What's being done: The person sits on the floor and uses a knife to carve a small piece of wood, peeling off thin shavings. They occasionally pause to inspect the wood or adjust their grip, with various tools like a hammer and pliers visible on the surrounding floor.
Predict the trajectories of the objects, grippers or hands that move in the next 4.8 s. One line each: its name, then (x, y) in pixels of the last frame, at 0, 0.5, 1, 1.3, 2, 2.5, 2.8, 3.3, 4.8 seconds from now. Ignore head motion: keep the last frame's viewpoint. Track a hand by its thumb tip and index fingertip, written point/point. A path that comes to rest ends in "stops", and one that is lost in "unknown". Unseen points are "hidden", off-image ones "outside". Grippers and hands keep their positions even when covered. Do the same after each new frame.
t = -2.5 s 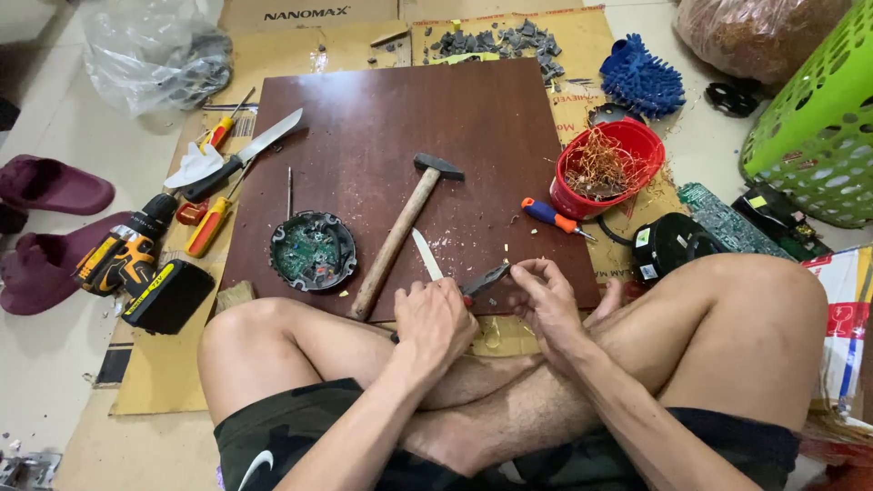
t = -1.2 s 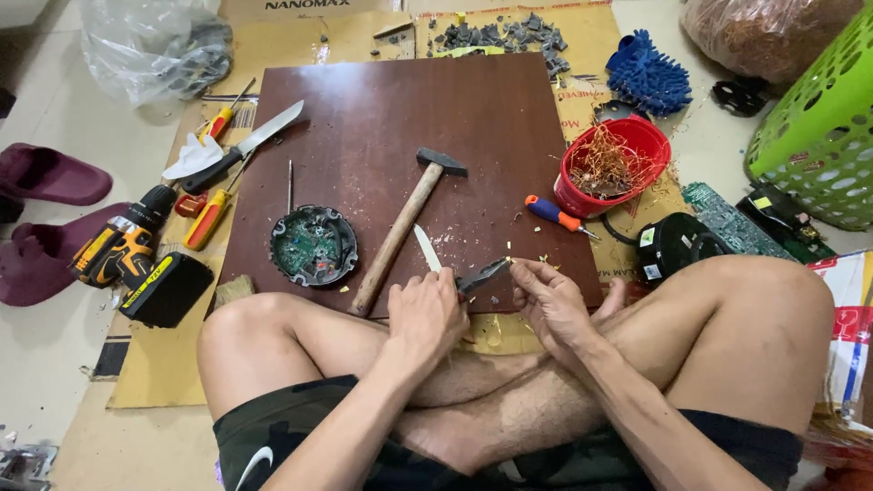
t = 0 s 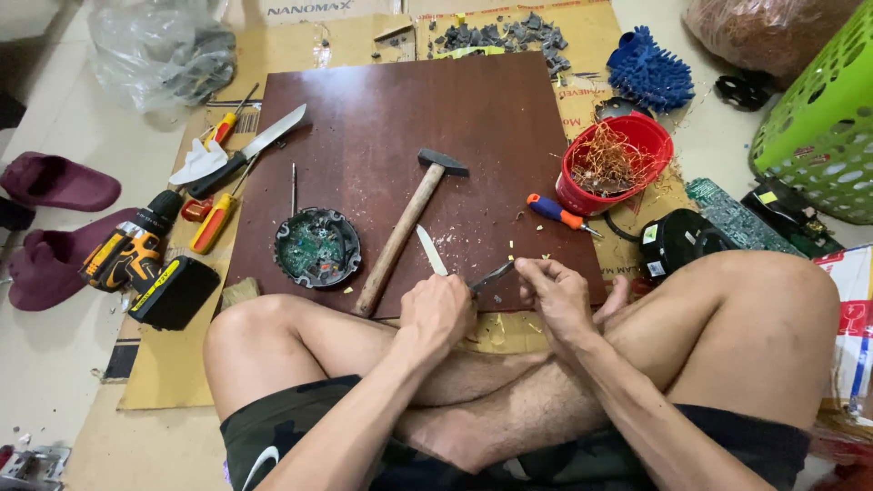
red and black pliers: (475, 288) (469, 273) (442, 257) (438, 255) (419, 244) (407, 263) stops
small wooden-handled knife: (441, 271) (441, 271) (441, 271) (441, 271) (441, 271) (455, 273) (480, 320) (483, 311) (480, 311)
small piece with yellow wrapping: (513, 261) (541, 253) (519, 254) (513, 260) (513, 263) (514, 262) (519, 259) (514, 259) (510, 267)
left hand: (458, 300)/(455, 308) (491, 281)/(475, 305) (458, 270)/(447, 288) (441, 268)/(423, 258) (432, 268)/(417, 261) (465, 276)/(456, 271) (491, 282)/(499, 320) (496, 302)/(499, 318) (497, 301)/(494, 328)
right hand: (519, 263)/(521, 266) (545, 246)/(546, 255) (529, 259)/(520, 245) (524, 263)/(513, 247) (525, 262)/(515, 251) (525, 267)/(518, 252) (523, 260)/(515, 249) (521, 259)/(512, 247) (517, 268)/(512, 254)

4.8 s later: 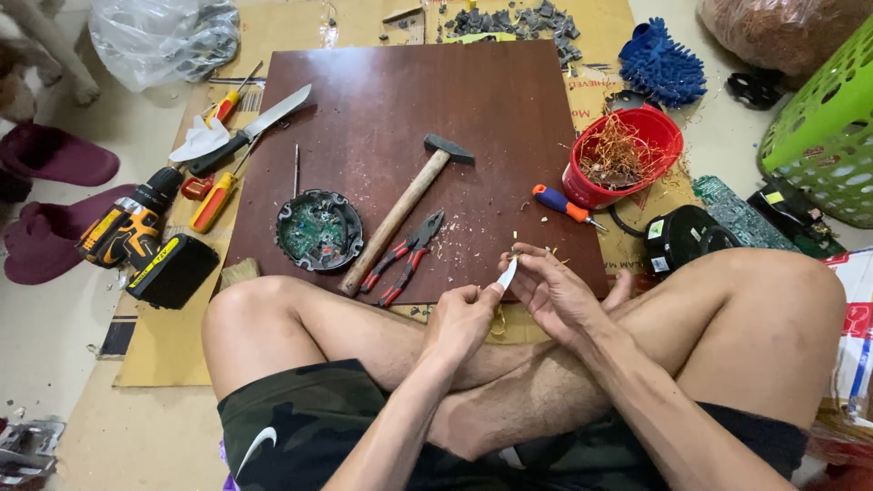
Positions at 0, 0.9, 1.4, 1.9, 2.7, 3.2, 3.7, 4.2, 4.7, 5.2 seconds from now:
small wooden-handled knife: (496, 291) (503, 290) (512, 290) (483, 282) (497, 285) (500, 285) (502, 285) (505, 286) (484, 266) (473, 277)
small piece with yellow wrapping: (514, 256) (517, 257) (520, 254) (519, 254) (512, 256) (510, 261) (511, 262) (512, 266) (517, 261) (500, 272)
left hand: (501, 289)/(497, 316) (503, 294)/(503, 322) (510, 292)/(514, 318) (485, 276)/(487, 270) (500, 283)/(502, 301) (502, 286)/(504, 302) (503, 287)/(505, 304) (502, 286)/(504, 303) (486, 266)/(483, 280) (499, 276)/(492, 266)
right hand: (522, 257)/(517, 243) (522, 261)/(519, 246) (524, 258)/(524, 244) (525, 257)/(525, 245) (522, 259)/(519, 245) (517, 263)/(513, 247) (517, 265)/(513, 249) (518, 266)/(517, 255) (524, 264)/(521, 251) (505, 272)/(505, 257)

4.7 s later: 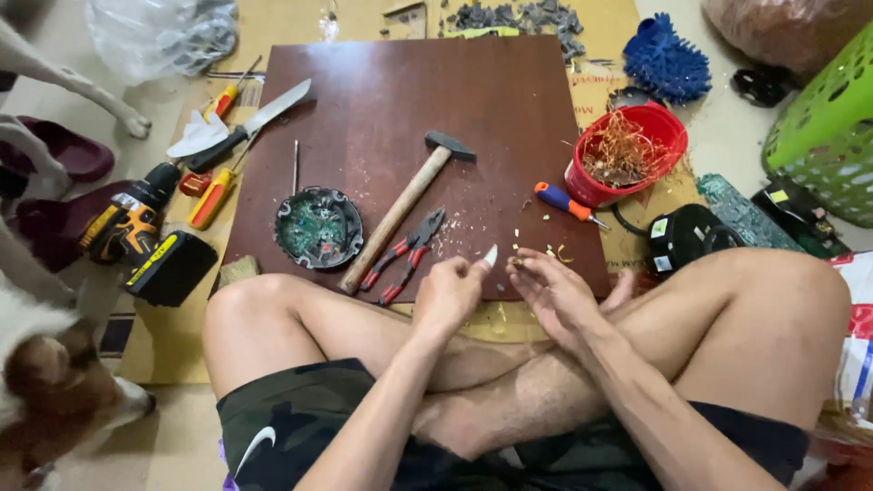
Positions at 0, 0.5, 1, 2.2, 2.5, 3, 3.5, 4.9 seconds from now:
small wooden-handled knife: (484, 266) (473, 278) (475, 279) (463, 272) (458, 268) (439, 302) (552, 195) (488, 289)
small piece with yellow wrapping: (517, 261) (499, 272) (497, 275) (490, 294) (493, 295) (509, 271) (532, 261) (496, 275)
left hand: (486, 266)/(482, 280) (499, 276)/(492, 266) (499, 282)/(493, 282) (476, 278)/(474, 297) (473, 267)/(470, 283) (463, 243)/(452, 253) (592, 152)/(581, 147) (490, 287)/(494, 306)
right hand: (524, 263)/(521, 250) (505, 271)/(504, 256) (500, 277)/(500, 262) (494, 304)/(491, 285) (500, 301)/(494, 286) (519, 280)/(514, 260) (545, 263)/(540, 257) (504, 277)/(498, 262)

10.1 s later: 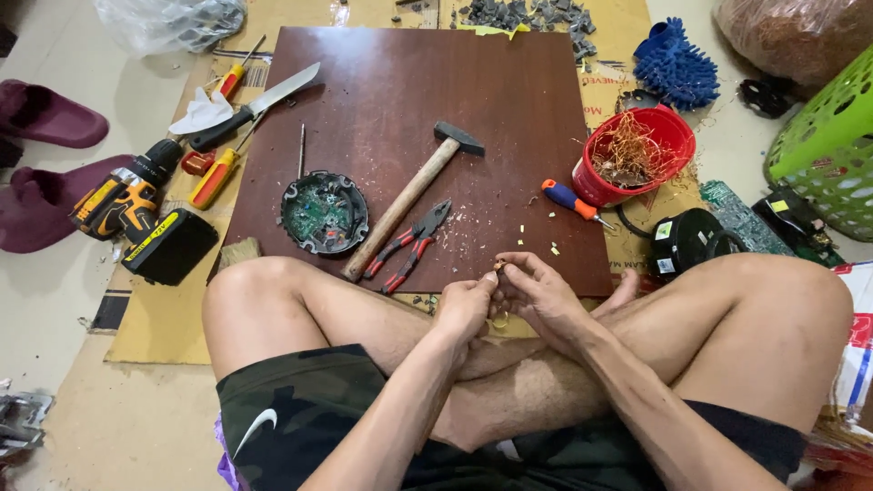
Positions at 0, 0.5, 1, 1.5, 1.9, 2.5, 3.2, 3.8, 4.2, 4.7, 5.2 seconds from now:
small wooden-handled knife: (491, 278) (497, 283) (500, 281) (500, 278) (501, 278) (499, 281) (496, 277) (476, 275) (476, 273) (444, 335) (457, 315)
left hand: (494, 277)/(501, 301) (501, 281)/(506, 307) (502, 282)/(508, 305) (503, 278)/(507, 301) (504, 278)/(506, 310) (501, 281)/(509, 306) (498, 274)/(502, 301) (501, 281)/(496, 280) (504, 275)/(487, 287) (479, 270)/(479, 281) (499, 283)/(488, 290)
right hand: (503, 266)/(497, 257) (509, 263)/(498, 258) (509, 266)/(490, 264) (515, 258)/(498, 259) (516, 258)/(497, 256) (513, 262)/(499, 262) (520, 258)/(507, 259) (509, 263)/(498, 263) (503, 271)/(493, 270) (512, 261)/(495, 262) (506, 267)/(494, 268)

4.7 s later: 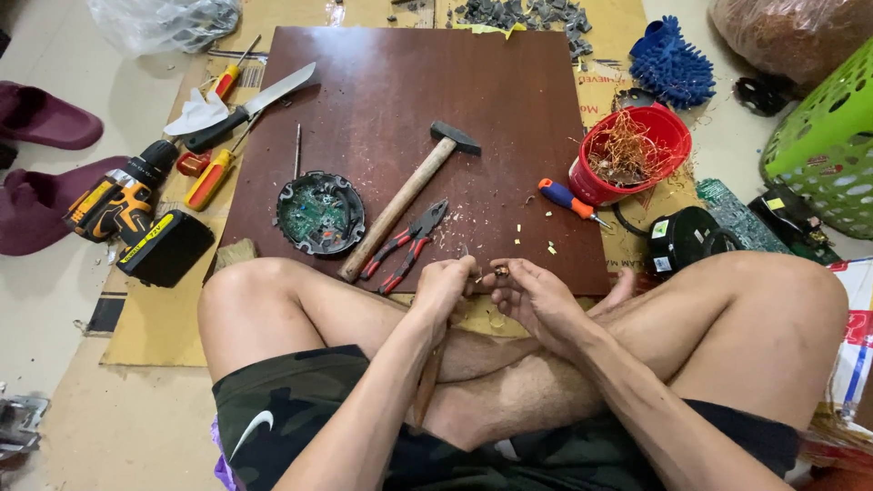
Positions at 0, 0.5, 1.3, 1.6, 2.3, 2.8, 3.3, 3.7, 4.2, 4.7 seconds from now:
small wooden-handled knife: (441, 334) (454, 315) (466, 273) (445, 331) (449, 332) (467, 324) stops
small piece with yellow wrapping: (501, 271) (496, 275) (486, 279) (497, 272) (502, 228) (489, 196) (492, 194) (492, 194) (492, 194) hidden
wooden-handled hammer: (402, 198) (402, 198) (402, 198) (402, 198) (402, 198) (412, 183) (422, 165) (457, 236) (476, 195) (460, 229)
left hand: (476, 269)/(476, 280) (496, 282)/(485, 289) (485, 274)/(482, 293) (473, 265)/(472, 277) (455, 276)/(450, 270) (411, 210)/(405, 200) (430, 160)/(424, 170) (486, 215)/(479, 219) (487, 190)/(475, 206) (474, 226)/(457, 243)
right hand: (509, 261)/(492, 261) (503, 266)/(491, 267) (490, 277)/(485, 273) (507, 266)/(490, 257) (502, 227)/(504, 213) (488, 213)/(487, 192) (499, 248)/(504, 231) (500, 253)/(501, 239) (518, 246)/(507, 242) (535, 237)/(524, 231)

